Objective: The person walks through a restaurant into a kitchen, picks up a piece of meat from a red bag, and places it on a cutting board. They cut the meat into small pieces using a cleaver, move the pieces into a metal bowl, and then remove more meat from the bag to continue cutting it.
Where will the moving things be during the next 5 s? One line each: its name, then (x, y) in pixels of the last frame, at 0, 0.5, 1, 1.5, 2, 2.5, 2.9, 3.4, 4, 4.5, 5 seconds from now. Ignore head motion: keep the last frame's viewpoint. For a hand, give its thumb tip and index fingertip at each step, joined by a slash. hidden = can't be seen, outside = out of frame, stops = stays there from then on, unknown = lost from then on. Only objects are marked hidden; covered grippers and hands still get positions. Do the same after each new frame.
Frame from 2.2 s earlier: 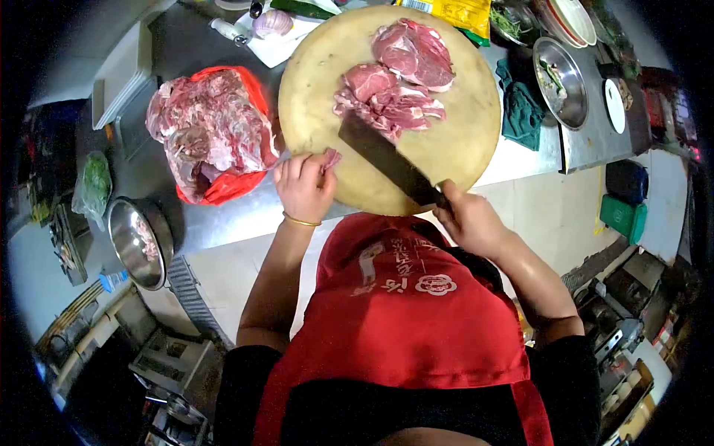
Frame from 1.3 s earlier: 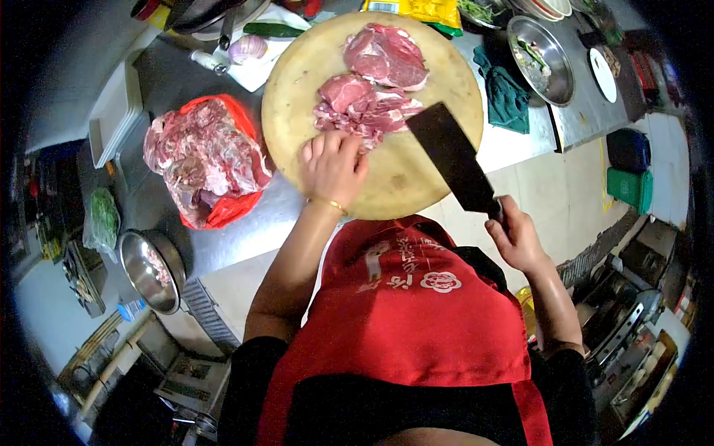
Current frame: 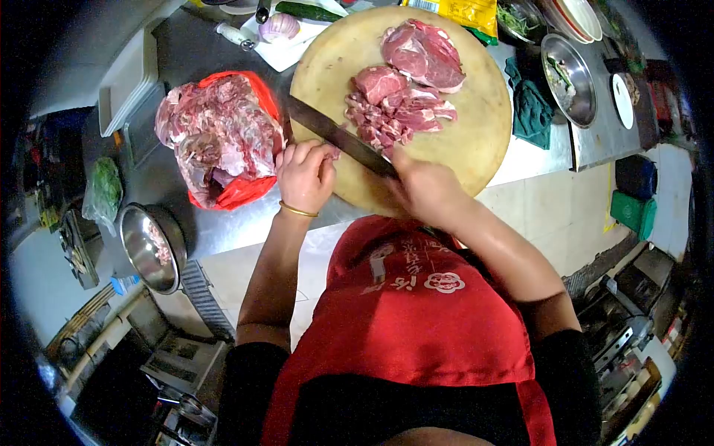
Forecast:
cleaver: (344, 139) (388, 161) (328, 147) (492, 165) (472, 167) (413, 147) (397, 179) (391, 165) (453, 195) (455, 200) (412, 195)
handful of diced meat: (376, 123) (376, 123) (376, 123) (376, 123) (376, 123) (376, 123) (376, 123) (376, 123) (376, 123) (391, 159) (382, 156)
left hand: (328, 159)/(331, 153) (334, 166)/(332, 161) (329, 167)/(330, 161) (377, 134)/(376, 124) (363, 130)/(348, 124) (324, 126)/(319, 113) (352, 170)/(349, 161) (331, 146)/(332, 137) (386, 192)/(387, 171) (369, 160)/(362, 132) (398, 151)/(383, 133)
right hand: (399, 181)/(399, 165) (441, 213)/(443, 190) (384, 189)/(388, 171) (507, 225)/(514, 216) (501, 228)/(506, 212) (457, 206)/(459, 183) (450, 234)/(449, 209) (435, 212)/(441, 196) (479, 259)/(487, 243) (468, 252)/(466, 244) (419, 250)/(425, 233)

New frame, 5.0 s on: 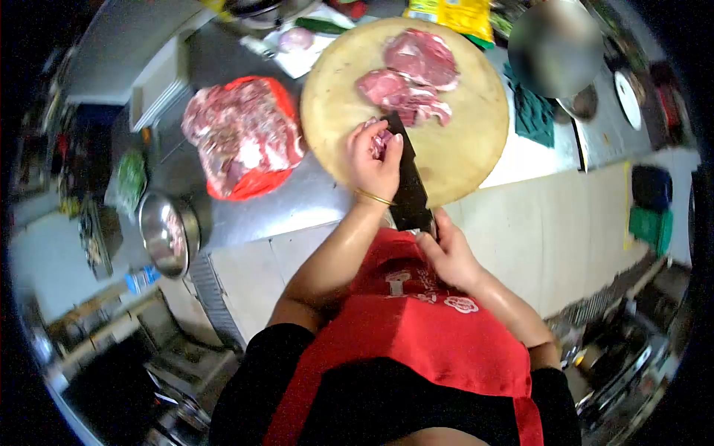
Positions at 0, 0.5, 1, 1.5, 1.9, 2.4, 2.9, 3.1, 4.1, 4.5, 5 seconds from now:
cleaver: (409, 181) (319, 167) (306, 129) (326, 193) (325, 183) (338, 159) (419, 166) (419, 168) (361, 118) stops
red plastic bag: (257, 182) (257, 182) (257, 182) (257, 182) (252, 175) (242, 142) (217, 121) stops
large slab of raw meat: (240, 132) (240, 132) (240, 132) (240, 132) (237, 127) (231, 102) (237, 99) (244, 100) (202, 117) (207, 123) (214, 122)
handful of diced meat: (380, 143) (228, 208) (169, 224) (173, 209) stops
left hand: (395, 139)/(381, 123) (186, 226)/(188, 207) (177, 230)/(171, 222) (193, 223)/(172, 209) (228, 184)/(226, 176) (207, 144)/(209, 147) (190, 111)/(188, 118) (174, 99)/(171, 103) (189, 122)/(180, 102) (180, 112)/(180, 108) (194, 131)/(197, 127)
right hand: (417, 234)/(424, 219) (344, 271)/(342, 247) (291, 232)/(295, 198) (320, 256)/(320, 235) (318, 238)/(315, 217) (325, 211)/(324, 180) (401, 234)/(409, 216) (401, 236)/(408, 219) (193, 123)/(167, 92) (196, 122)/(175, 101) (199, 126)/(184, 109)

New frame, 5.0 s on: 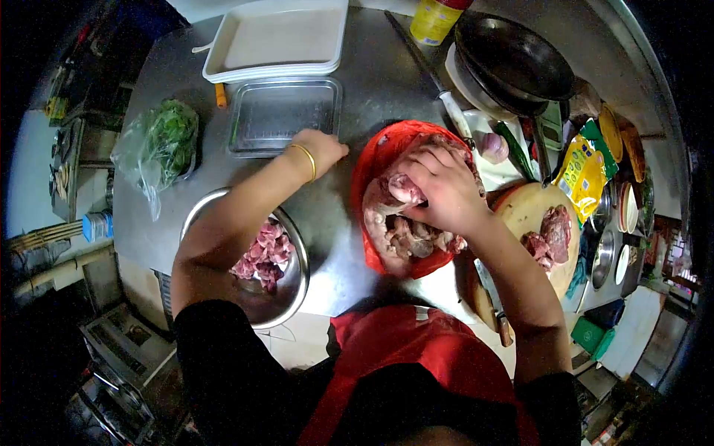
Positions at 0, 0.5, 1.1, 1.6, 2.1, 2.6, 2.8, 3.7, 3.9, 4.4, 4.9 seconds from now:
red plastic bag: (385, 184) (385, 184) (385, 184) (385, 184) (385, 184) (393, 183) (409, 168) (471, 187) (464, 196) (432, 201) (442, 240)
large slab of raw meat: (415, 203) (418, 207) (422, 206) (428, 207) (426, 212) (428, 210) (431, 209) (421, 230) (408, 226) (417, 228) (428, 227)
left hand: (332, 159)/(335, 154) (240, 227)/(244, 216) (389, 142)/(391, 140) (368, 152)/(372, 150) (283, 215)/(279, 190) (409, 132)/(412, 116) (436, 126)/(438, 119) (447, 151)/(453, 154) (394, 153)/(415, 142) (368, 177)/(381, 168) (355, 190)/(353, 157)
right hand: (409, 206)/(403, 168) (432, 217)/(432, 181) (431, 227)/(439, 190) (433, 237)/(447, 197) (432, 230)/(445, 196) (435, 237)/(446, 197) (435, 238)/(444, 202) (422, 216)/(425, 188) (426, 195)/(429, 168) (444, 257)/(437, 248) (495, 260)/(491, 257)

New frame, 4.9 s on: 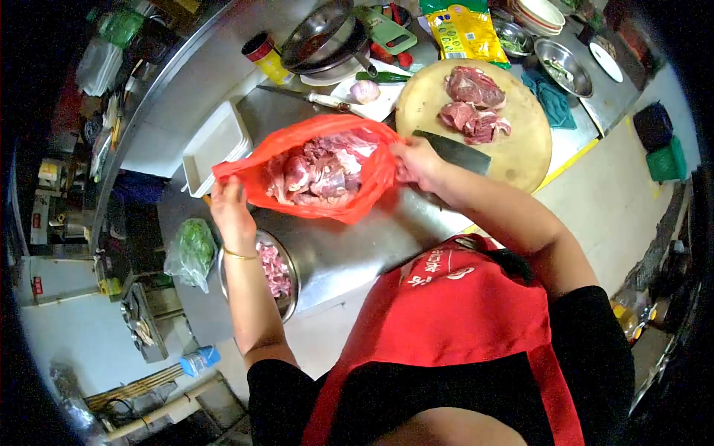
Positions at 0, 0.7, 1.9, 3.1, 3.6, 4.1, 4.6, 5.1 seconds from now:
cleaver: (453, 155) (444, 165) (537, 118) (482, 165) (438, 177) (487, 135) (462, 167) (475, 166)
red plastic bag: (316, 167) (335, 168) stops
large slab of raw meat: (321, 171) (344, 161) stops
strip of raw meat: hidden hidden (492, 135) (472, 161) (456, 163) (477, 164) (474, 167) (475, 172)
left hand: (231, 178)/(228, 168) (339, 200)/(335, 192) (493, 143)/(490, 139) (482, 174)/(481, 164) (482, 174)/(478, 167) (477, 168)/(474, 162) (476, 176)/(470, 169) (475, 180)/(472, 175)
right hand: (388, 147)/(389, 149) (496, 195)/(487, 171) (582, 139)/(578, 133) (539, 156)/(529, 144) (495, 160)/(491, 151) (544, 147)/(538, 135) (521, 168)/(515, 157) (536, 170)/(528, 156)

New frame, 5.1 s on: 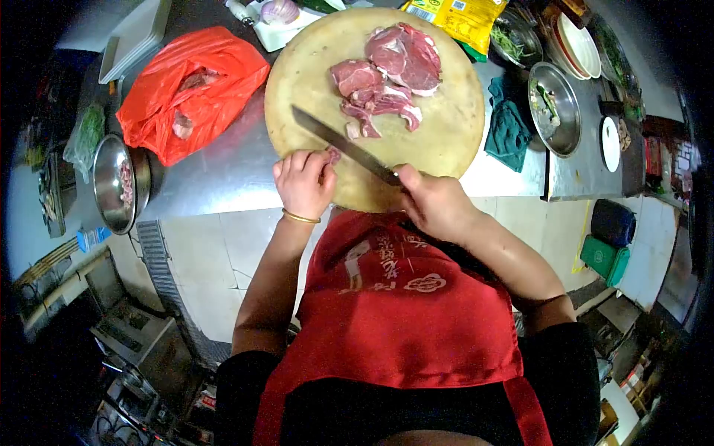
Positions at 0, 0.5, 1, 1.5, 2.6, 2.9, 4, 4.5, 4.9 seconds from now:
cleaver: (346, 146) (344, 144) (278, 137) (442, 152) (394, 137) (373, 146) (385, 166) (431, 181) (380, 144)
thin strip of raw meat: hidden hidden hidden (362, 115) (326, 137) (322, 149) (319, 160) hidden hidden
fatty slice of raw meat: (397, 105) (397, 105) (397, 105) (397, 105) (397, 105) (397, 105) (397, 105) (393, 107) (308, 103)
left hand: (328, 164)/(326, 158) (322, 173)/(318, 165) (322, 176)/(320, 170) (351, 115)/(357, 106) (317, 160)/(316, 150) (311, 165)/(308, 157) (316, 165)/(319, 157) (369, 113)/(367, 100) (294, 108)/(312, 86)
right hand: (404, 198)/(400, 177) (393, 188)/(387, 166) (339, 180)/(338, 165) (465, 224)/(475, 209) (431, 216)/(438, 184) (420, 197)/(424, 182) (421, 218)/(428, 202) (453, 247)/(461, 233) (408, 195)/(408, 186)

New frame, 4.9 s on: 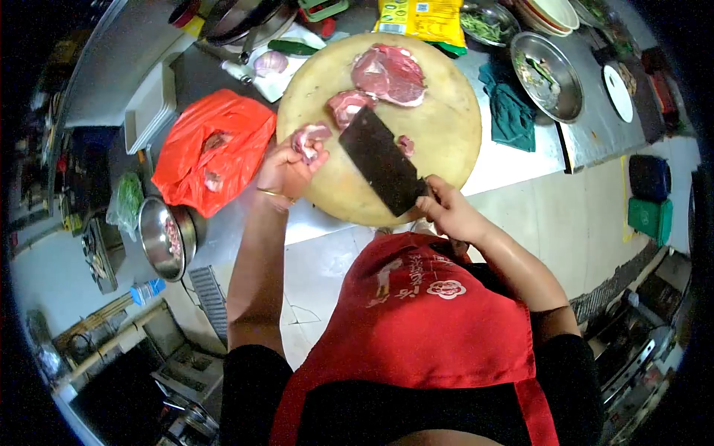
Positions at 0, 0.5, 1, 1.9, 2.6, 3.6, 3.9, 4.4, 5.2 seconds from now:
cleaver: (383, 162) (399, 153) (387, 153) (295, 154) (378, 173) (392, 178) (397, 167) (350, 178) (366, 197)
fatty slice of raw meat: (310, 142) (325, 175) (318, 169) (304, 170) (334, 171) (314, 195) (337, 182) (333, 185) (330, 194)
left hand: (298, 149)/(310, 126) (311, 194)/(317, 191) (356, 190)/(352, 159) (342, 181)/(338, 171) (342, 177)/(335, 168) (322, 201)/(316, 190) (354, 202)/(346, 186) (343, 195)/(340, 187) (343, 198)/(339, 194)
right hand: (418, 202)/(418, 194) (434, 207)/(438, 197) (436, 209)/(438, 187) (348, 167)/(346, 151) (434, 216)/(428, 195) (442, 214)/(443, 195) (448, 217)/(449, 197) (402, 212)/(402, 198) (425, 233)/(424, 218)

